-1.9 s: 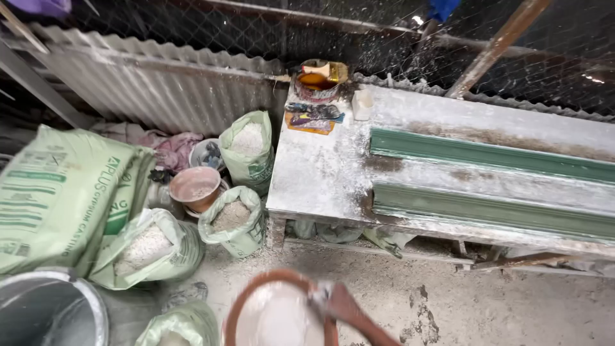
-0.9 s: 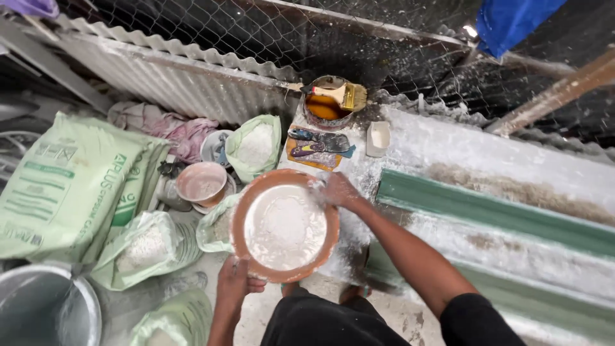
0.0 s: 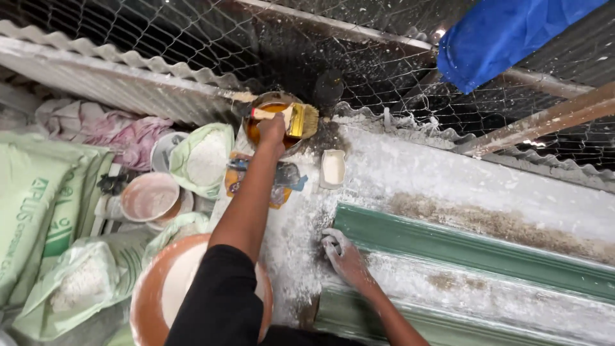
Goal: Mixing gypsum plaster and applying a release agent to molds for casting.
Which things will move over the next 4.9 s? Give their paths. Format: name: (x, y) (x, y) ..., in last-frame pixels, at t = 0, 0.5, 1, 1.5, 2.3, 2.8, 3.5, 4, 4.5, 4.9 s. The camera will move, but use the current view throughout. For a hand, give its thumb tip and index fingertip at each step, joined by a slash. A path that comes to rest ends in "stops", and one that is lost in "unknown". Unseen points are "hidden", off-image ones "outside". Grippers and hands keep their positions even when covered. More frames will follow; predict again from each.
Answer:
wide paintbrush with wooden handle: (286, 119) (282, 102) (288, 99) (282, 97) (427, 297) outside outside outside outside outside
left hand: (280, 112)/(278, 114) (290, 97)/(282, 97) (295, 109)/(295, 97) (288, 108)/(291, 96) (416, 324)/(436, 311) outside outside outside outside outside
right hand: (326, 245)/(325, 231) (325, 256)/(321, 245) (327, 256)/(322, 246) (326, 258)/(323, 253) outside outside outside outside outside outside

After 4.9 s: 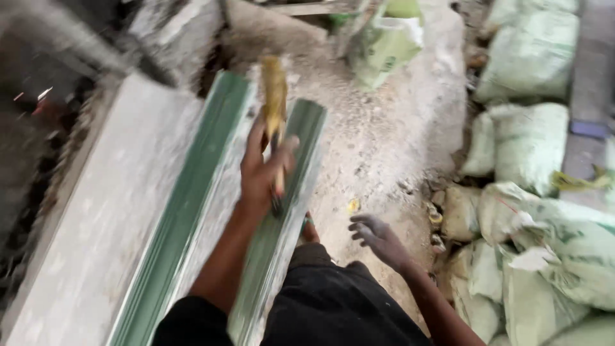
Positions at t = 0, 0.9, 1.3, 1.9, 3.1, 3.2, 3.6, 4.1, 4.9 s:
wide paintbrush with wooden handle: (275, 130) (111, 79) (84, 132) (146, 271) outside outside outside outside outside
left hand: (283, 147)/(274, 121) (199, 92)/(196, 83) (194, 145)/(185, 128) (165, 271)/(151, 263) outside outside outside outside outside
right hand: (359, 227)/(352, 219) (359, 212)/(350, 206) (385, 197)/(377, 192) (402, 233)/(392, 221) outside outside outside outside outside

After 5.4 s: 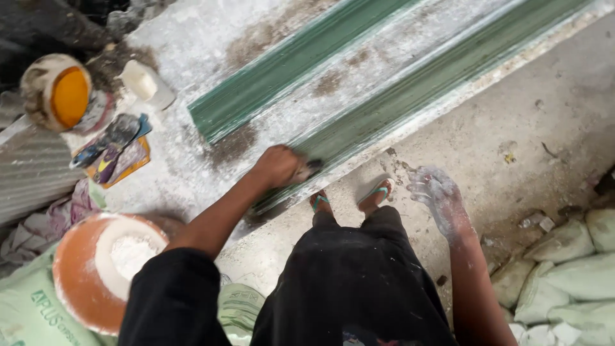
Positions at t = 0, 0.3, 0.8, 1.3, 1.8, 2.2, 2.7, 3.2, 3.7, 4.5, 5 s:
wide paintbrush with wooden handle: (306, 170) (392, 125) (495, 22) outside outside outside outside outside outside (475, 23) (379, 100)
left hand: (306, 178)/(295, 171) (386, 139)/(377, 129) (493, 33)/(483, 26) outside outside outside outside outside outside (486, 21)/(465, 14) (390, 93)/(372, 96)
right hand: (432, 182)/(423, 171) (460, 177)/(452, 168) (551, 112)/(536, 110) outside outside outside outside outside outside outside (415, 76)/(403, 76)

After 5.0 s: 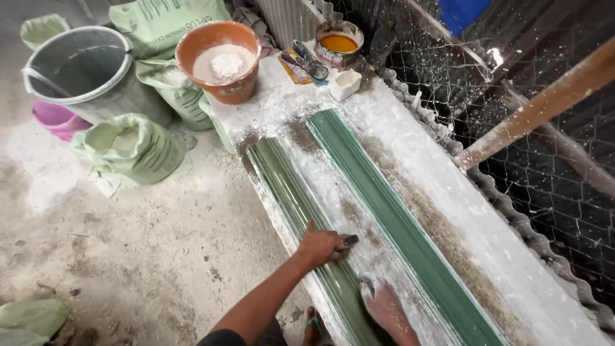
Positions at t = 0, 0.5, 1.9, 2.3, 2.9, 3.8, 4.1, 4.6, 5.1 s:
wide paintbrush with wooden handle: (342, 245) (316, 168) (392, 296) outside outside outside outside outside outside
left hand: (347, 254)/(346, 241) (319, 176)/(318, 167) (391, 304)/(400, 291) outside outside outside outside outside outside
right hand: (364, 287)/(366, 278) (371, 272)/(380, 267) outside outside outside outside outside outside outside

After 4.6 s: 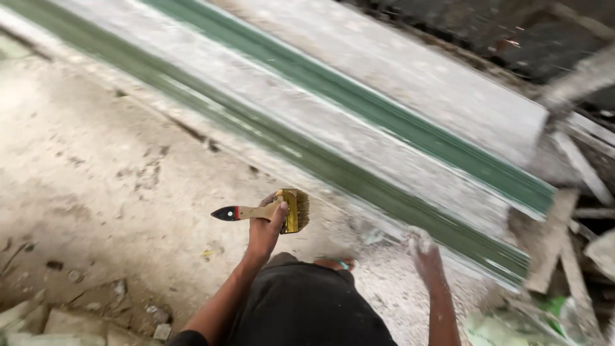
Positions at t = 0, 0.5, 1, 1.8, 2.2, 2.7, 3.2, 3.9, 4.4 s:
wide paintbrush with wooden handle: (273, 211) (96, 279) (55, 203) outside outside outside outside (234, 38) (306, 73)
left hand: (283, 204)/(279, 193) (95, 271)/(104, 263) (49, 193)/(60, 192) outside outside outside outside (220, 40)/(228, 33) (294, 73)/(298, 63)
right hand: (407, 238)/(404, 227) (248, 192)/(244, 184) (168, 131)/(165, 130) (122, 63)/(146, 68) (132, 56)/(160, 64) (173, 70)/(207, 79) (173, 70)/(203, 76) (171, 52)/(187, 60) (277, 118)/(285, 122)

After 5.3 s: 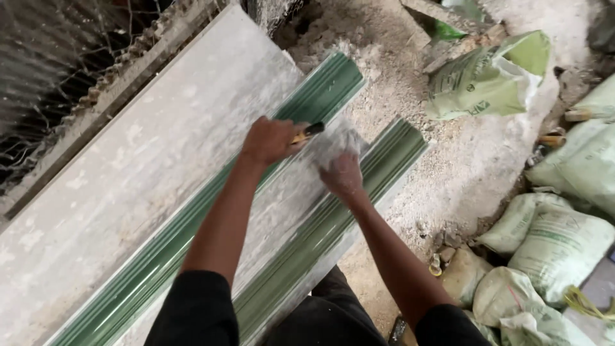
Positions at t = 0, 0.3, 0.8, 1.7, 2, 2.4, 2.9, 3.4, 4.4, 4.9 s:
wide paintbrush with wooden handle: (303, 136) (353, 74) (329, 43) (164, 235) (113, 293) outside outside outside (89, 335) (152, 303)
left hand: (302, 149)/(304, 129) (356, 85)/(358, 63) (338, 49)/(329, 58) (169, 239)/(160, 235) (119, 298)/(103, 287) outside/(66, 341) outside outside (89, 334)/(82, 332) (157, 301)/(152, 303)
right hand: (312, 165)/(327, 166) (309, 163)/(322, 151) (320, 156)/(323, 139) (322, 188)/(328, 168) (223, 292)/(227, 276) (175, 337)/(173, 322) (198, 302)/(205, 277) (231, 269)/(241, 257) (189, 335)/(186, 317) (279, 309)/(279, 291)

